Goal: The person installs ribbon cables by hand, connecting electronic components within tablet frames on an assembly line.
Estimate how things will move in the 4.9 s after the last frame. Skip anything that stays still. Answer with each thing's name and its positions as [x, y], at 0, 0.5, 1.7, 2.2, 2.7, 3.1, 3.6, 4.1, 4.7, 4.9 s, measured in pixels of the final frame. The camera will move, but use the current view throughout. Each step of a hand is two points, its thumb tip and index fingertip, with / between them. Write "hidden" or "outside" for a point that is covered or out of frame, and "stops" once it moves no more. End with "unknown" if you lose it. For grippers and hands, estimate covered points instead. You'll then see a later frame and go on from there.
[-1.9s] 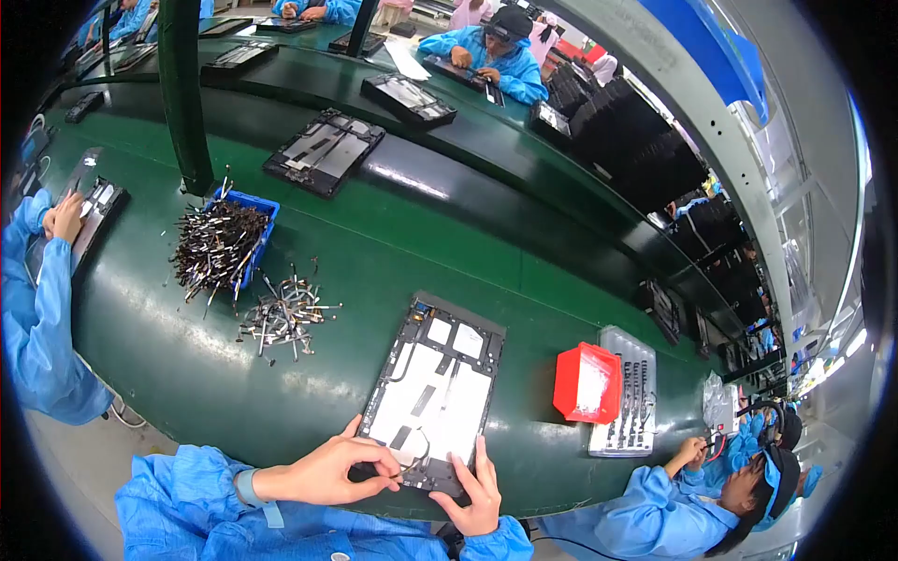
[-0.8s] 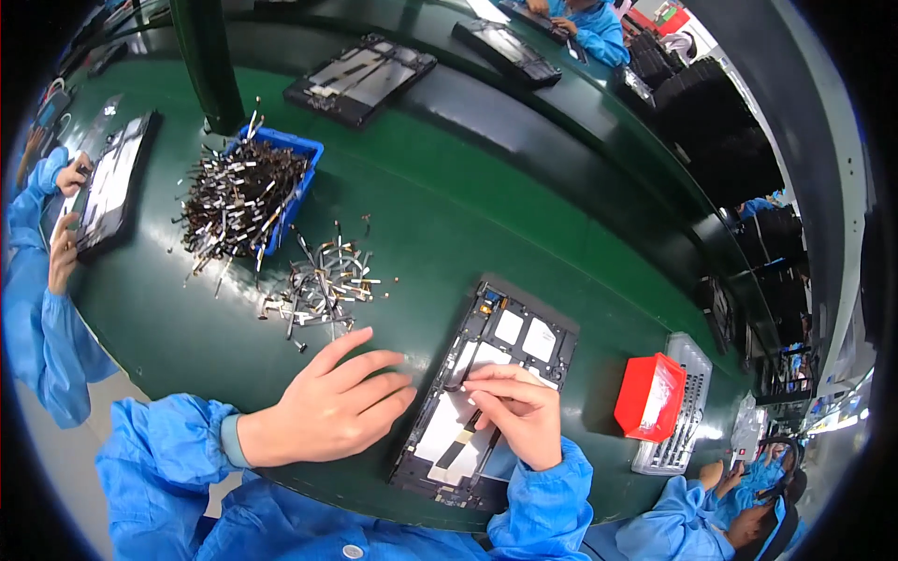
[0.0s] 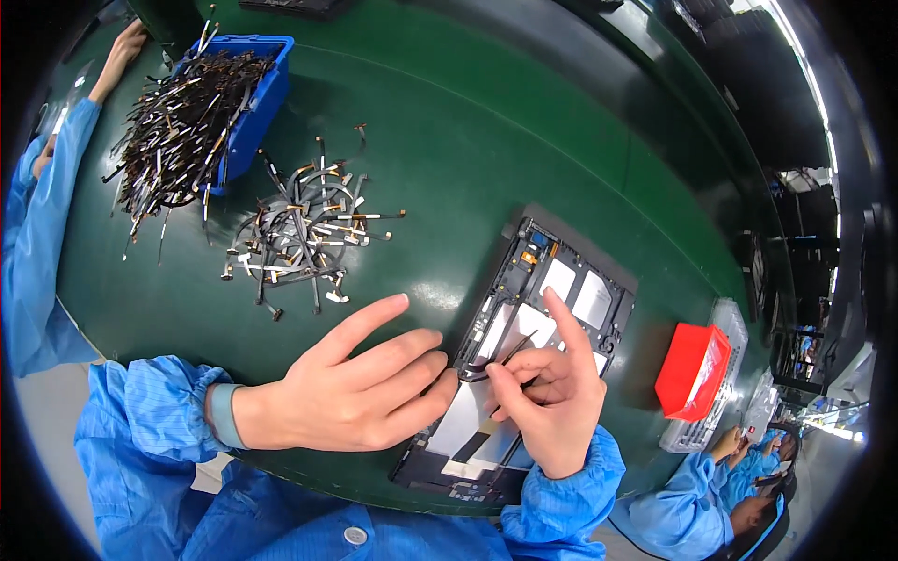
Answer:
open black tablet frame: [522, 358] [522, 358] [522, 358] [522, 358] [522, 358] [522, 358] [522, 358] [522, 358] [528, 358] [517, 333]
thin black ribbon cable: [491, 365] [493, 369] [492, 361] [497, 353] [497, 353] [498, 353] [499, 349] [498, 341] [490, 337] hidden
left hand: [420, 391]/[441, 381] [417, 393]/[438, 384] [456, 421]/[457, 411] [460, 418]/[458, 409] [459, 416]/[462, 409] [459, 413]/[462, 408] [463, 414]/[467, 404] [462, 417]/[467, 402] [452, 460]/[463, 386] [365, 406]/[397, 359]
right hand: [494, 374]/[542, 295] [491, 378]/[539, 296] [507, 351]/[507, 335] [509, 350]/[512, 329] [511, 340]/[519, 320] [518, 329]/[523, 316] [513, 334]/[525, 317] [525, 348]/[524, 316] [569, 414]/[607, 368] [570, 395]/[619, 337]

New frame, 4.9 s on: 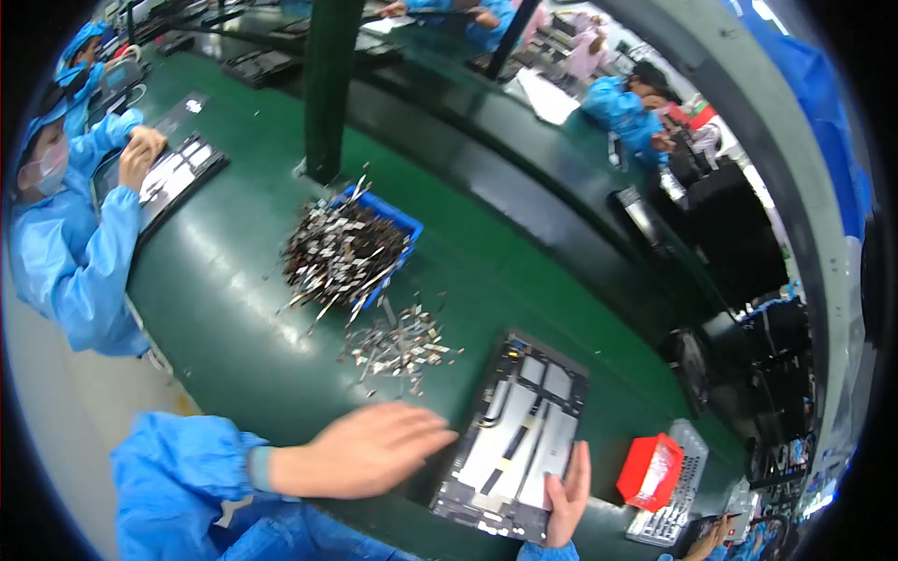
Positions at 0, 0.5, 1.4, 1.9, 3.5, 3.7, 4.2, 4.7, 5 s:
open black tablet frame: [512, 438] [553, 269] [506, 220] stops
thin black ribbon cable: hidden hidden [445, 382] [473, 425] [479, 425] [478, 427] [475, 435] stops
left hand: [414, 463]/[446, 431] [375, 401]/[381, 392] [393, 404]/[405, 378] [448, 423]/[457, 413] [446, 441]/[465, 430] [444, 444]/[469, 430] [443, 447]/[473, 435] [432, 447]/[454, 446] [429, 442]/[450, 441]
right hand: [548, 479]/[584, 443] [580, 307]/[605, 287] [478, 380]/[477, 381] [504, 408]/[500, 410] [481, 437]/[488, 429] [482, 436]/[490, 428] [480, 440]/[483, 430] [666, 474]/[669, 472] [665, 472]/[671, 465]

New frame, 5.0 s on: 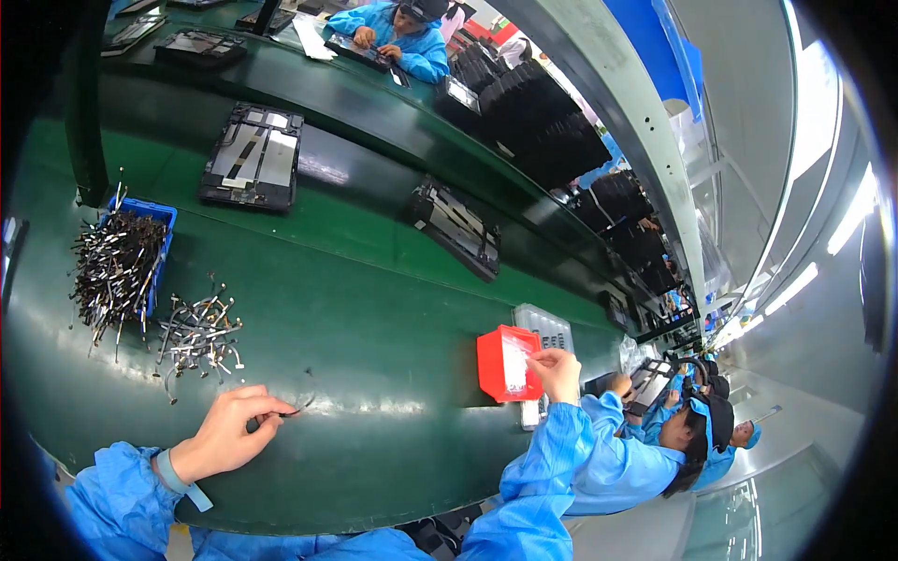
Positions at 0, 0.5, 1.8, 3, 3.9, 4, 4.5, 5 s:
open black tablet frame: [456, 227] [451, 233] [356, 374] stops
thin black ribbon cable: [309, 400] [318, 405] [277, 289] [331, 408] [320, 375] [320, 375] [324, 367] [322, 362]
left hand: [274, 422]/[291, 412] [286, 434]/[301, 424] [289, 324]/[293, 321] [308, 442]/[312, 426] [285, 399]/[296, 381] [281, 403]/[293, 383] [331, 419]/[330, 408] [325, 411]/[316, 397]
right hand: [532, 360]/[535, 352] [473, 255]/[490, 262] [424, 312]/[428, 292] [344, 389]/[335, 374] [327, 364]/[322, 353] [326, 364]/[321, 353] [327, 356]/[323, 343] [328, 351]/[327, 340]

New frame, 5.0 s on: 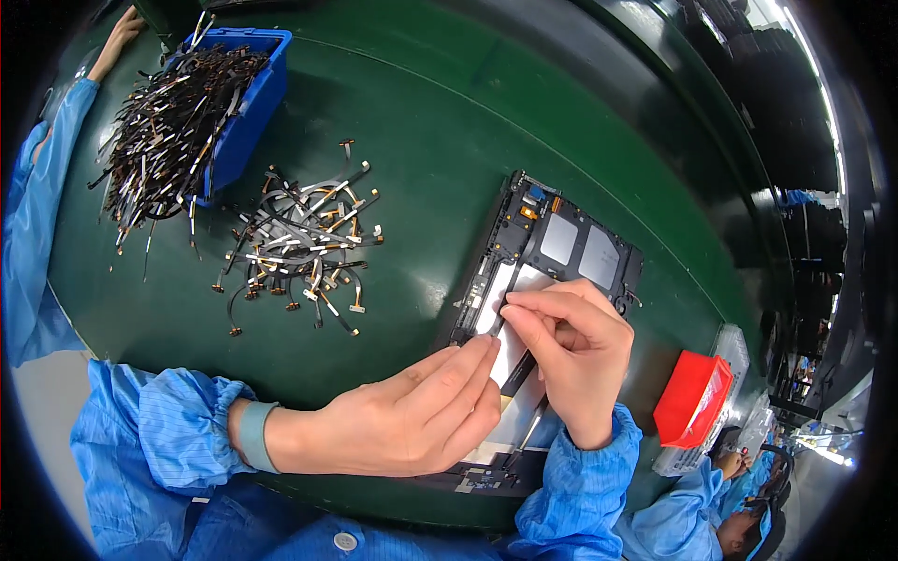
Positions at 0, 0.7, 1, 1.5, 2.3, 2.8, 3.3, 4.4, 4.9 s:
open black tablet frame: [533, 330] [533, 330] [533, 330] [533, 330] [572, 192] outside stops
thin black ribbon cable: [495, 325] [498, 318] [496, 309] [496, 304] hidden hidden hidden hidden hidden
thin black ribbon cable: hidden hidden hidden hidden hidden hidden [463, 336] [481, 355] [464, 374]
left hand: [468, 407]/[464, 381] [472, 413]/[462, 392] [469, 413]/[458, 388] [455, 423]/[464, 390] [378, 324]/[372, 306] [332, 272]/[347, 242] [437, 327]/[462, 298] [434, 401]/[475, 374] [432, 416]/[464, 395]
right hand: [512, 313]/[517, 296] [517, 289]/[525, 276] [520, 317]/[526, 290] [559, 361]/[571, 308] [625, 269]/[658, 231] [559, 157]/[585, 99] [496, 303]/[488, 278] [483, 385]/[491, 370] [478, 412]/[488, 403]

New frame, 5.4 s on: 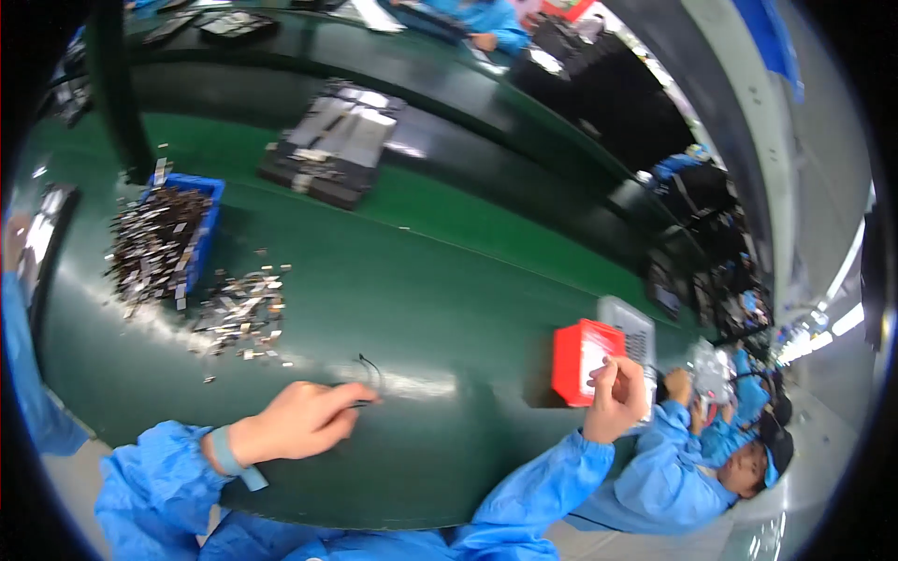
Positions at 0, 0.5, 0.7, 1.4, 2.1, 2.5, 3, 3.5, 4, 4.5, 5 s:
thin black ribbon cable: [377, 380] [389, 382] [390, 379] [384, 395] hidden hidden hidden hidden hidden [378, 397] [372, 398]
left hand: [352, 420]/[374, 403] [343, 411]/[365, 403] [343, 410]/[364, 402] [345, 433]/[373, 421] [338, 453]/[361, 444] [345, 453]/[369, 442] [376, 465]/[391, 465] [385, 447]/[396, 444] [363, 435]/[375, 439] [342, 422]/[351, 430] [337, 421]/[346, 427]
right hand: [597, 365]/[597, 365] [601, 363]/[605, 358] [594, 360]/[603, 354] [430, 364]/[414, 351] [392, 406]/[369, 384] [405, 412]/[382, 392] [419, 393]/[413, 374] [417, 371]/[408, 354] [417, 330]/[403, 318] [396, 330]/[382, 321] [397, 336]/[382, 328]

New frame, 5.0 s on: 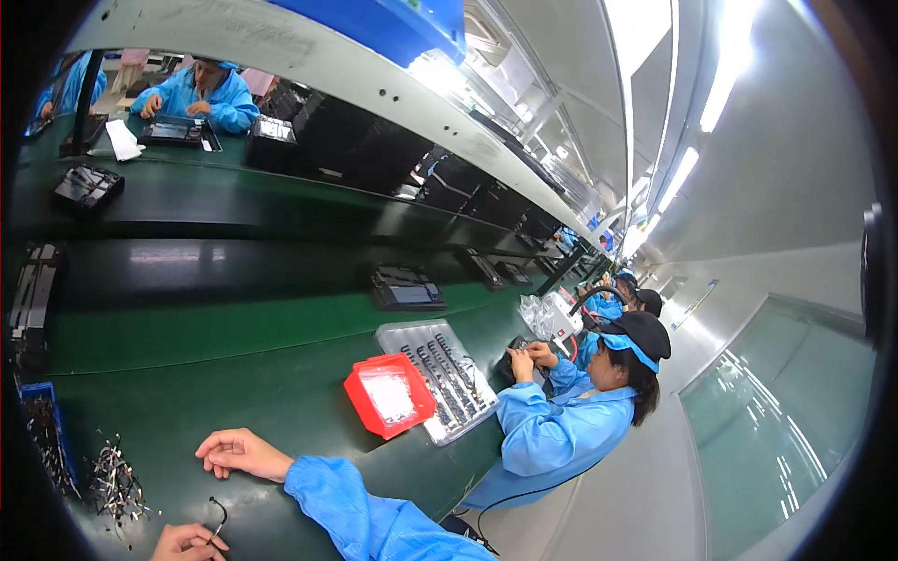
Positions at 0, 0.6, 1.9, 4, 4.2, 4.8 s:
open black tablet frame: [407, 288] [407, 288] [407, 288] [234, 429] [246, 453] [211, 478]
thin black ribbon cable: [223, 518] hidden hidden hidden [210, 526] [226, 545]
left hand: [213, 547]/[224, 549] [210, 558]/[226, 560] outside outside outside/[233, 554] outside
right hand: [210, 458]/[198, 457] [224, 486]/[213, 487] [231, 491]/[222, 493] [324, 491]/[314, 453] [338, 520]/[326, 472] [276, 524]/[248, 503]

